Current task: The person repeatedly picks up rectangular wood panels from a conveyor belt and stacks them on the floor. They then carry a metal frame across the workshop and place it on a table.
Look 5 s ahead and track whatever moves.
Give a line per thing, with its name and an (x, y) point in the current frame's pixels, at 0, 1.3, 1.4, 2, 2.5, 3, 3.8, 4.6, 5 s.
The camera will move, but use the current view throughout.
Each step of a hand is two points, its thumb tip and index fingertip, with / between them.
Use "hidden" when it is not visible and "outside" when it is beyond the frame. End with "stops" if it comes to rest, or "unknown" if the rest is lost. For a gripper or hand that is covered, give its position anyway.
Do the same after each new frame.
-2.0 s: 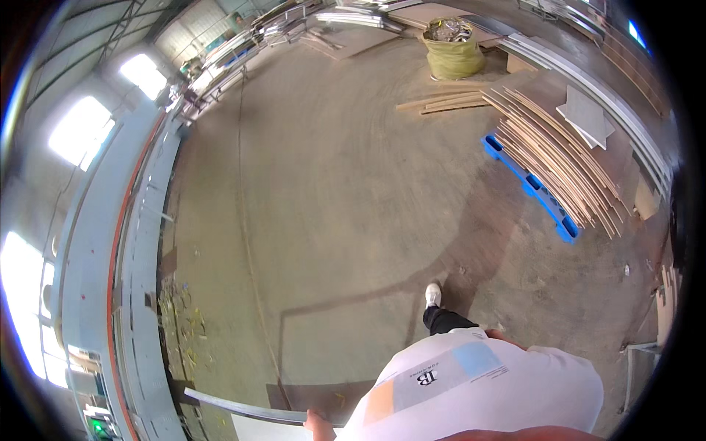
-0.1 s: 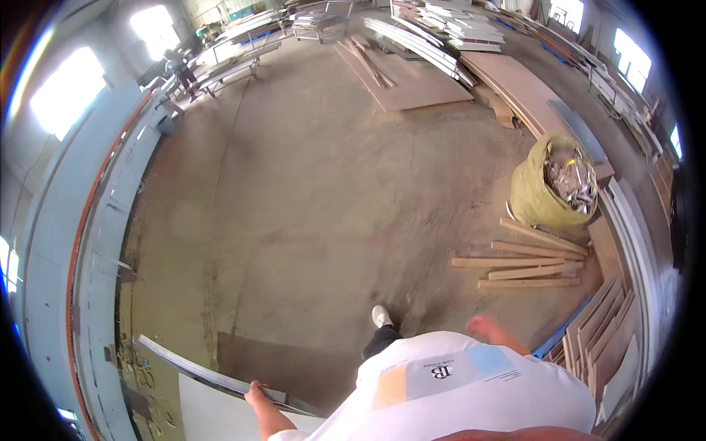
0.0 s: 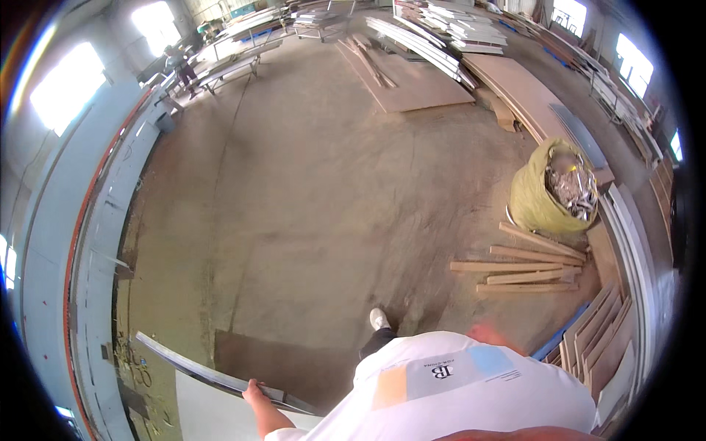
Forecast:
metal cart with a bare beige top: (224, 417) (269, 208) (270, 199) (305, 126) (335, 118) (352, 124) (377, 102) (337, 89) hidden
left hand: (254, 379)/(253, 382) (322, 187)/(311, 195) (306, 171)/(292, 177) (345, 117)/(334, 122) (383, 102)/(378, 110) (406, 86)/(406, 92) (413, 77)/(416, 82) (343, 93)/(346, 96) (292, 67)/(290, 71)
right hand: (466, 335)/(467, 336) (431, 144)/(432, 147) (435, 136)/(435, 139) (420, 113)/(420, 116) (376, 72)/(376, 74) (354, 69)/(355, 71) (346, 76)/(346, 78) (352, 58)/(353, 60) (351, 53)/(352, 56)

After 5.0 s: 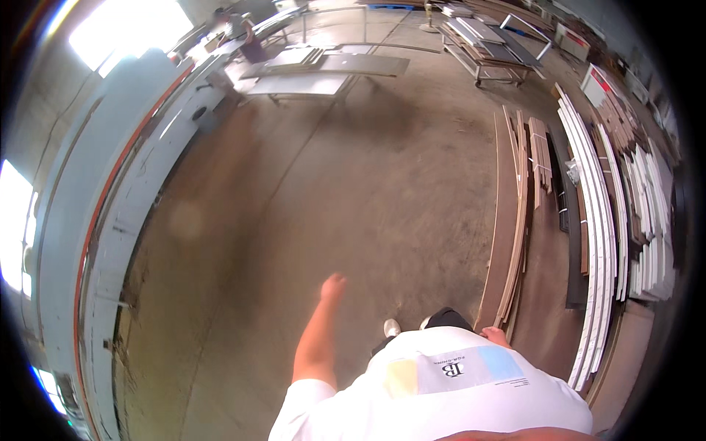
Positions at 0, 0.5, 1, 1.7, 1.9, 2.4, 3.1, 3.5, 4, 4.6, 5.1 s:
left hand: (346, 282)/(343, 280) (395, 256)/(392, 256) (387, 212)/(386, 217) (431, 101)/(430, 104) (428, 120)/(424, 124) (435, 90)/(433, 95) (450, 50)/(448, 52) (444, 43)/(443, 46) (439, 36)/(438, 39) (423, 25)/(422, 28) (408, 23)/(408, 25)
right hand: (484, 333)/(482, 336) (483, 274)/(483, 275) (489, 162)/(488, 165) (496, 139)/(495, 142) (501, 125)/(501, 128) (491, 83)/(491, 86) (494, 66)/(494, 68) (471, 1)/(473, 3) outside outside outside

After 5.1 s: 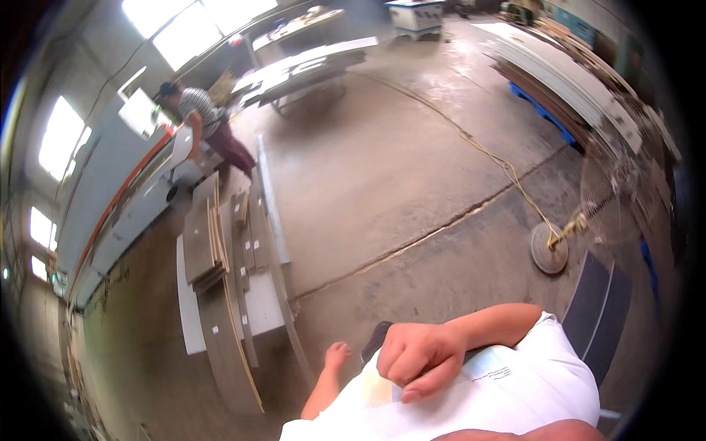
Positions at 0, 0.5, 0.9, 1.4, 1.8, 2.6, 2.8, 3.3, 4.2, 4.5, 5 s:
left hand: (347, 346)/(348, 345) (322, 265)/(320, 262) (278, 227)/(269, 232) (275, 232)/(270, 241) (265, 238)/(273, 251) (269, 238)/(276, 245) (272, 240)/(278, 246) (270, 245)/(277, 251) (276, 249)/(282, 254) (275, 247)/(280, 253) (272, 255)/(281, 261)
right hand: (408, 413)/(427, 382) (336, 215)/(357, 206) (296, 130)/(314, 134) (296, 85)/(306, 89) (286, 71)/(291, 76) (237, 99)/(242, 103) (238, 102)/(240, 108) (230, 117)/(230, 121) (253, 168)/(258, 165) (252, 167)/(256, 165) (250, 160)/(256, 158)

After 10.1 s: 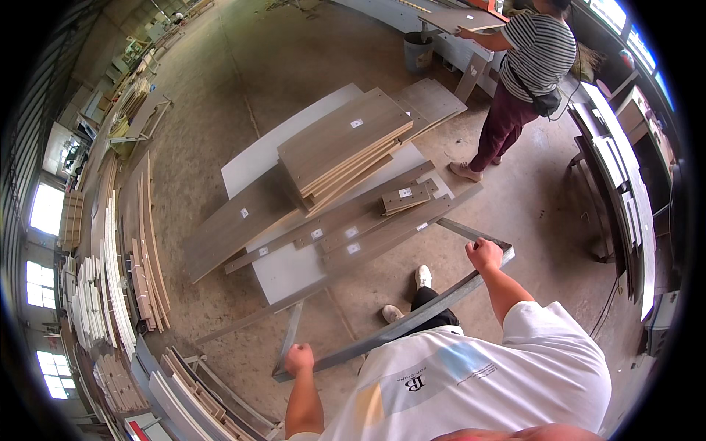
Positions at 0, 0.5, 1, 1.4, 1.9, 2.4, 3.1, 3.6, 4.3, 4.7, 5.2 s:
metal cart loaded with wood panels: (332, 195) (332, 195) (332, 195) (332, 195) (332, 195) (332, 195) (322, 187) (303, 170) (282, 120) (269, 96) (257, 77)
left hand: (304, 345)/(302, 350) (304, 346)/(302, 350) (304, 346)/(302, 349) (303, 346)/(302, 350) (305, 345)/(303, 349) (307, 345)/(304, 349) (307, 348)/(305, 351) (281, 307)/(279, 309) (248, 203)/(248, 209) (238, 151)/(238, 158) (227, 119)/(225, 128)
right hand: (471, 245)/(479, 250) (471, 245)/(478, 251) (471, 245)/(478, 251) (470, 245)/(477, 250) (472, 245)/(479, 248) (472, 244)/(480, 248) (471, 249)/(480, 254) (447, 208)/(455, 214) (386, 112)/(396, 119) (319, 100)/(326, 100) (291, 69)/(295, 69)

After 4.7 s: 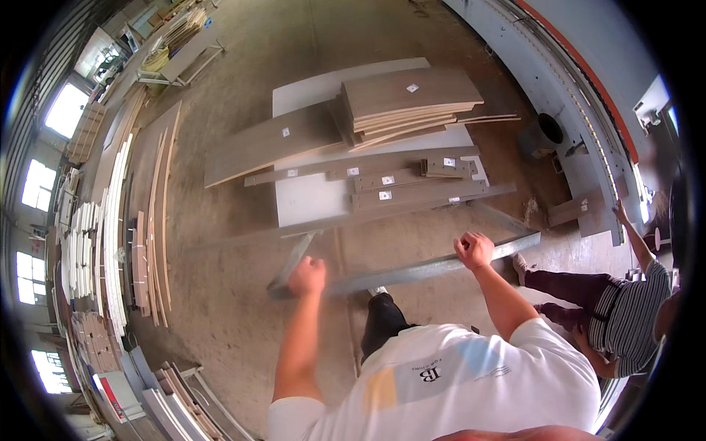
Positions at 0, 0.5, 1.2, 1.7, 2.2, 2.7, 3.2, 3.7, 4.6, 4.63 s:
metal cart loaded with wood panels: (370, 143) (352, 88) (333, 39) (320, 21) (317, 3) outside outside outside outside outside
left hand: (316, 261)/(312, 265) (301, 172)/(294, 180) (301, 87)/(297, 94) (298, 47)/(295, 52) (292, 23)/(290, 27) (284, 5)/(283, 9) outside outside outside outside
right hand: (459, 241)/(466, 244) (428, 141)/(435, 145) (401, 63)/(406, 65) (380, 30)/(384, 31) (362, 6)/(365, 6) outside outside outside outside outside

